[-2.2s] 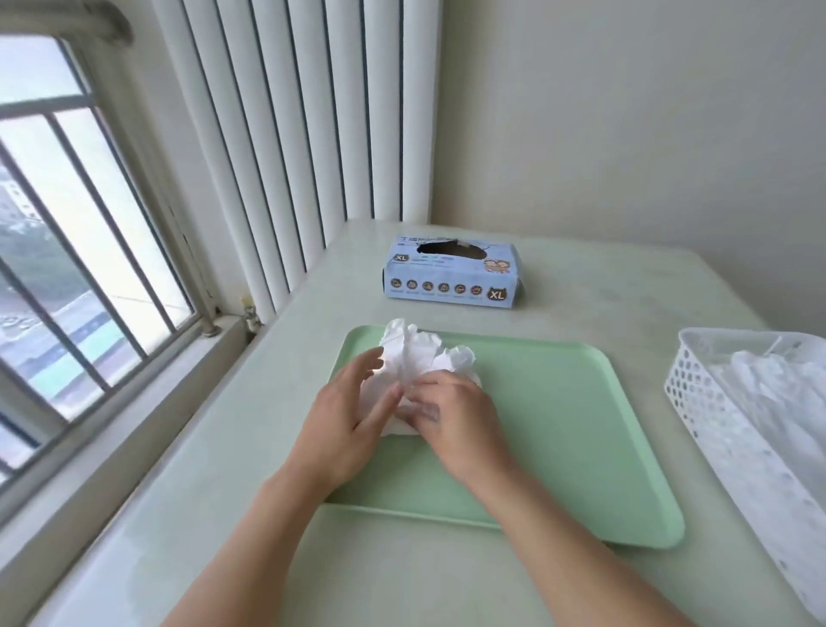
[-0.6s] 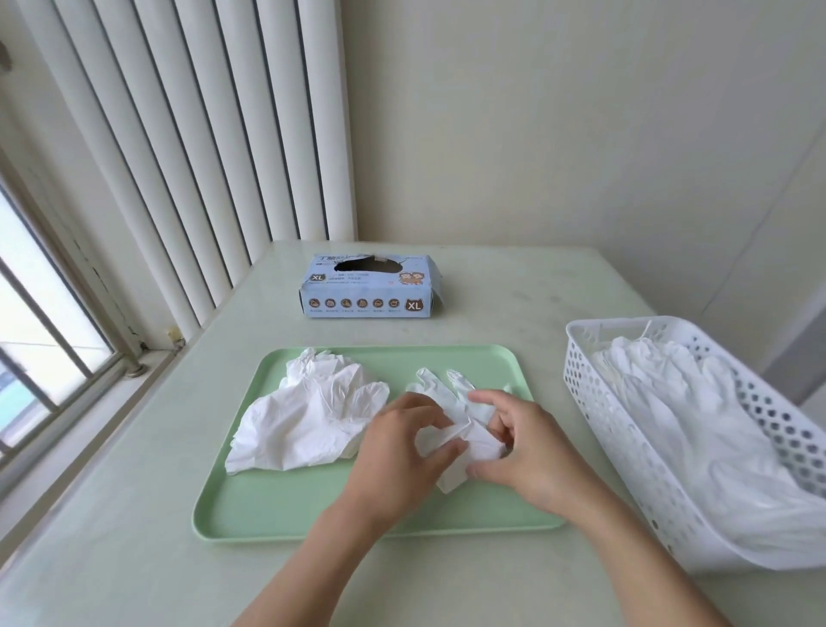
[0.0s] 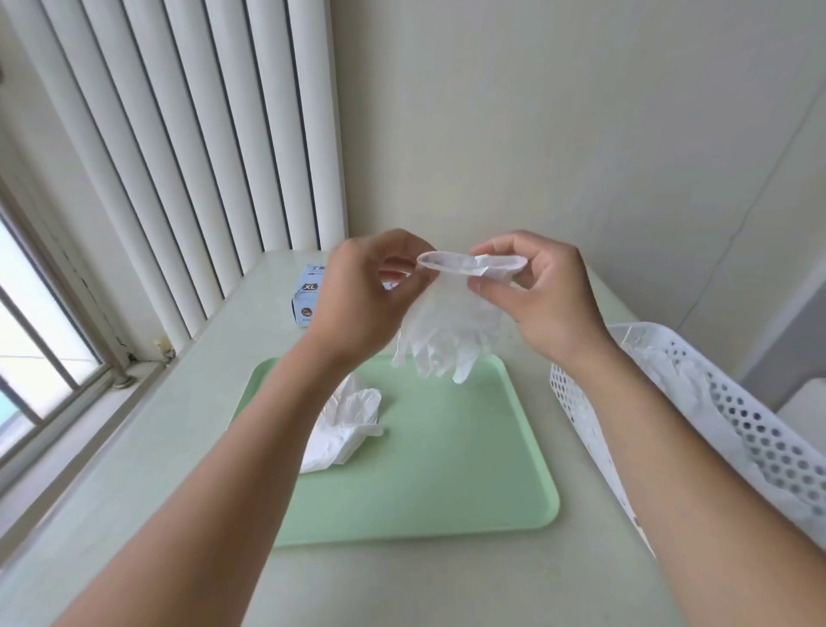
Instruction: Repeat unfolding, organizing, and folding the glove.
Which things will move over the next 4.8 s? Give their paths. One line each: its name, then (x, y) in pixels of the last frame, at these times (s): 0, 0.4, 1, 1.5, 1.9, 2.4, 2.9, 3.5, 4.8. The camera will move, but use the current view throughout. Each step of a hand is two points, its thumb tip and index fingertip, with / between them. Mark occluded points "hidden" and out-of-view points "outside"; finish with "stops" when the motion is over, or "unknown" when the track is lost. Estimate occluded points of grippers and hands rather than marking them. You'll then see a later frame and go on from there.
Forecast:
white disposable glove: (452, 310) (440, 439) (447, 493) (447, 493) (447, 493) (447, 493) (447, 493) (447, 493) hidden
white disposable glove: (338, 424) (338, 424) (255, 432) (299, 407) (413, 389) (464, 429) (455, 284) (442, 422) (434, 449)
left hand: (429, 268)/(433, 267) (418, 515)/(433, 513) (215, 412)/(239, 401) (260, 433)/(262, 402) (419, 392)/(414, 381) (440, 321)/(491, 383) (443, 234)/(439, 252) (442, 477)/(444, 480) (439, 497)/(404, 416)
right hand: (473, 284)/(478, 266) (474, 517)/(477, 518) (251, 462)/(266, 441) (342, 369)/(326, 368) (425, 372)/(414, 360) (479, 369)/(486, 358) (477, 256)/(487, 221) (490, 486)/(479, 489) (409, 373)/(411, 373)

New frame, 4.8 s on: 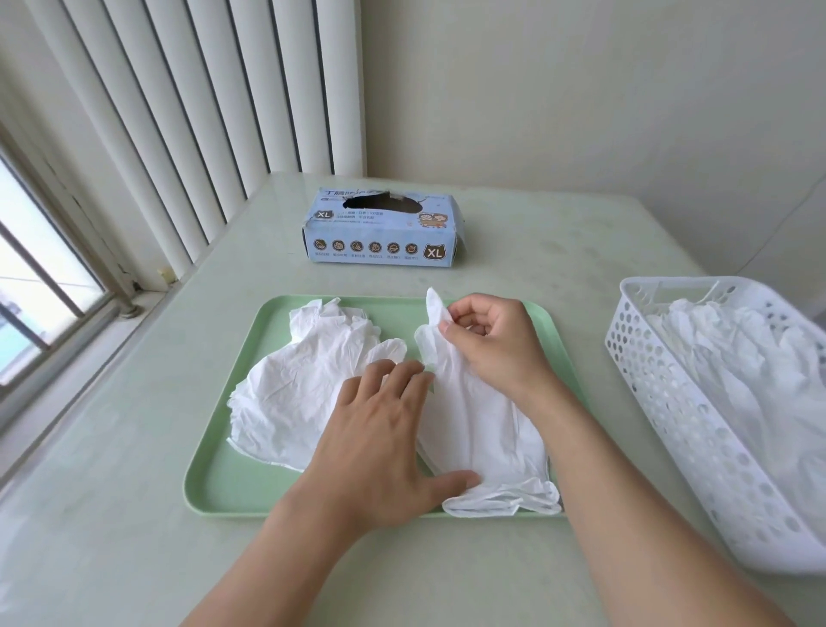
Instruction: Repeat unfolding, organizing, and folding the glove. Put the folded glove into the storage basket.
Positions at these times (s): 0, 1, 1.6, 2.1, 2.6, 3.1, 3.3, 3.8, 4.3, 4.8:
white disposable glove: (475, 416) (483, 415) (487, 412) (490, 408) (484, 413) (618, 391) (778, 357) outside (767, 396) (772, 414)
left hand: (480, 473)/(437, 374) (492, 438)/(456, 360) (509, 449)/(478, 380) (514, 463)/(487, 426) (498, 511)/(478, 514) (731, 297)/(692, 314) outside outside outside outside
right hand: (443, 323)/(445, 323) (474, 325)/(478, 326) (515, 348)/(534, 351) (508, 353)/(525, 357) (517, 518)/(528, 512) (764, 299)/(781, 327) outside outside outside outside

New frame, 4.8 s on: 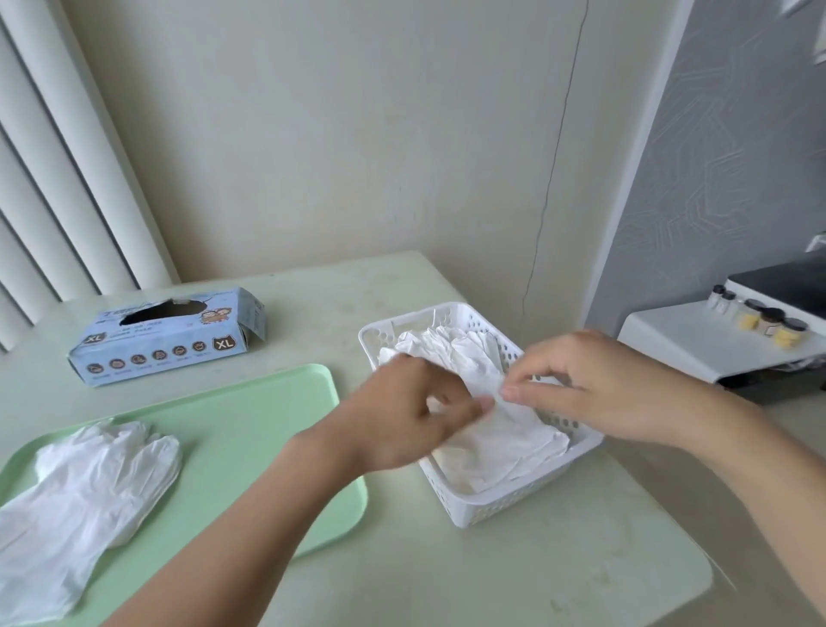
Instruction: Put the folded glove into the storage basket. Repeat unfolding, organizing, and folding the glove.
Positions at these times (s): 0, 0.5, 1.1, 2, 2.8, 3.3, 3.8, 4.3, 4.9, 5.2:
white disposable glove: hidden hidden hidden outside (152, 443) (118, 477) (164, 317) (204, 459) (161, 485) (161, 485)
left hand: (485, 401)/(470, 417) (491, 462)/(448, 400) (484, 427)/(451, 365) outside (13, 534)/outside (161, 373)/(191, 403) (134, 264)/(158, 268) (235, 547)/(242, 502) (154, 464)/(149, 429) outside/(9, 481)
right hand: (500, 407)/(502, 407) (489, 486)/(454, 341) (467, 481)/(427, 359) (32, 587)/(59, 539) (209, 397)/(217, 379) (185, 376)/(210, 357) (199, 287)/(213, 288) (282, 520)/(293, 511) (216, 490)/(229, 402) (12, 583)/(29, 537)

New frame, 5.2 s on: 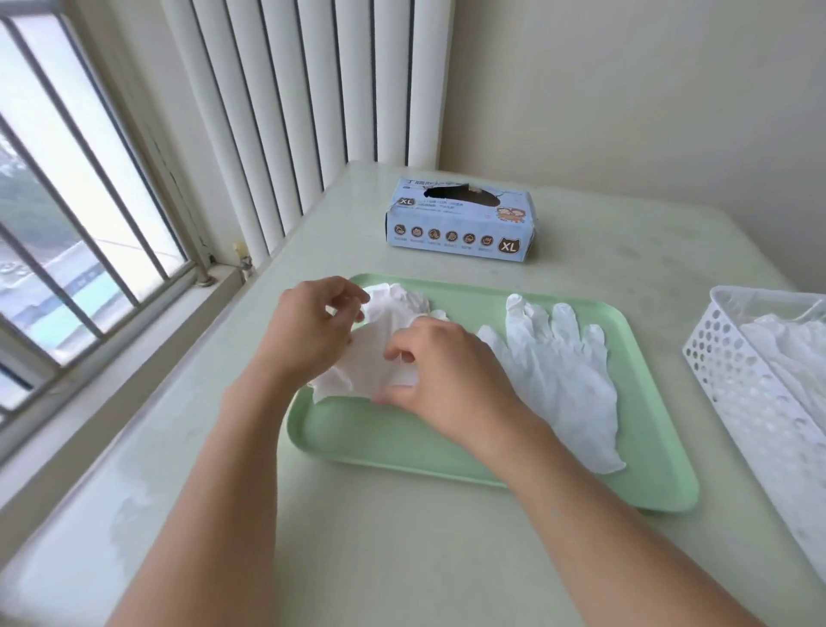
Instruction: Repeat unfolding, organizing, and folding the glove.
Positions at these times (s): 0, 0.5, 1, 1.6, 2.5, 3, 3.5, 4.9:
white disposable glove: (368, 356) (363, 344) (403, 331) (744, 320) (611, 346) (587, 369) (574, 404) (591, 384)
left hand: (347, 299)/(362, 305) (358, 299)/(376, 310) (384, 272)/(377, 280) (626, 247)/(623, 291) (534, 363)/(546, 363) (509, 430)/(541, 436) (557, 414)/(516, 344) (615, 477)/(561, 442)
right hand: (372, 391)/(382, 360) (372, 383)/(382, 379) (463, 301)/(450, 301) (655, 280)/(652, 260) (570, 390)/(572, 384) (623, 445)/(611, 448) (514, 359)/(522, 330) (578, 455)/(611, 424)

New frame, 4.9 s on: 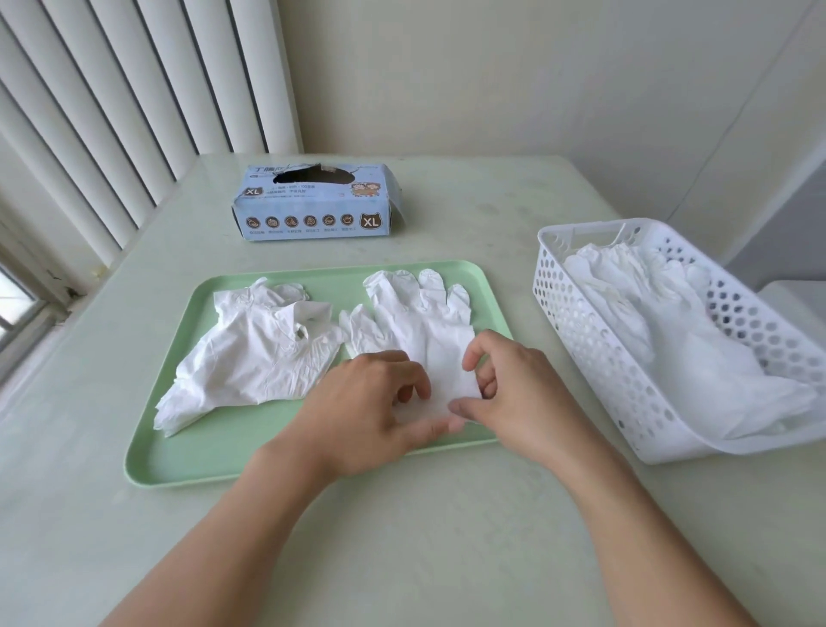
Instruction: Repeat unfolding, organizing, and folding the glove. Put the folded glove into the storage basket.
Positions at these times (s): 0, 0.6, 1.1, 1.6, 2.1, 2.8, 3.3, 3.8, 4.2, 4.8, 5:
white disposable glove: (426, 343) (512, 328) outside (769, 63) (718, 309) (658, 314) stops
white disposable glove: hidden hidden hidden hidden hidden hidden hidden (249, 341) (289, 352) (391, 277) (403, 267)
white disposable glove: hidden hidden hidden hidden hidden hidden hidden hidden hidden (216, 359) (170, 352)
left hand: (464, 422)/(427, 401) (504, 285)/(472, 313) outside/(812, 147) outside (728, 375)/(720, 375) (656, 344)/(625, 303) (563, 261)/(575, 234) (253, 364)/(213, 323) (272, 388)/(245, 318) (179, 368)/(174, 336) (274, 341)/(237, 261)
right hand: (445, 409)/(467, 373) (597, 259)/(549, 235) outside outside (775, 375)/(766, 364) (726, 435)/(640, 347) (581, 291)/(576, 271) (252, 365)/(272, 364) (322, 320)/(304, 336) (414, 279)/(406, 278) (412, 277)/(401, 273)

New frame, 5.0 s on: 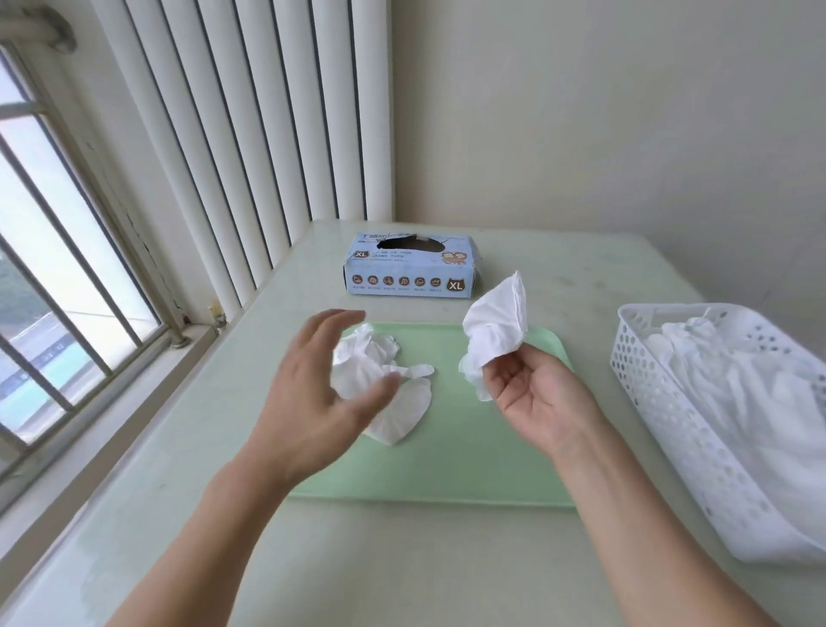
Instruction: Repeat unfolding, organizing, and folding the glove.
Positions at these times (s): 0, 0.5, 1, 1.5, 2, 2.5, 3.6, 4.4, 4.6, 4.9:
white disposable glove: (493, 330) (512, 344) (549, 357) (513, 323) (502, 384) (497, 420) (492, 424) (471, 409) stops
white disposable glove: (381, 385) (381, 385) (381, 385) (381, 385) (381, 385) (381, 385) (326, 383) (275, 392) (272, 384) (322, 371)
left hand: (400, 381)/(369, 314) (515, 308)/(540, 317) (552, 334)/(541, 307) (513, 215)/(503, 247) (504, 445)/(493, 443) (471, 430)/(471, 406) (323, 395)/(314, 390) (272, 346)/(309, 352) (303, 347)/(311, 350) (309, 381)/(319, 380)
right hand: (501, 340)/(493, 335) (534, 330)/(538, 297) (563, 282)/(543, 312) (545, 243)/(540, 249) (531, 441)/(515, 441) (477, 449)/(472, 399) (451, 344)/(460, 336) (316, 413)/(318, 408) (347, 357)/(338, 366) (404, 330)/(389, 331)

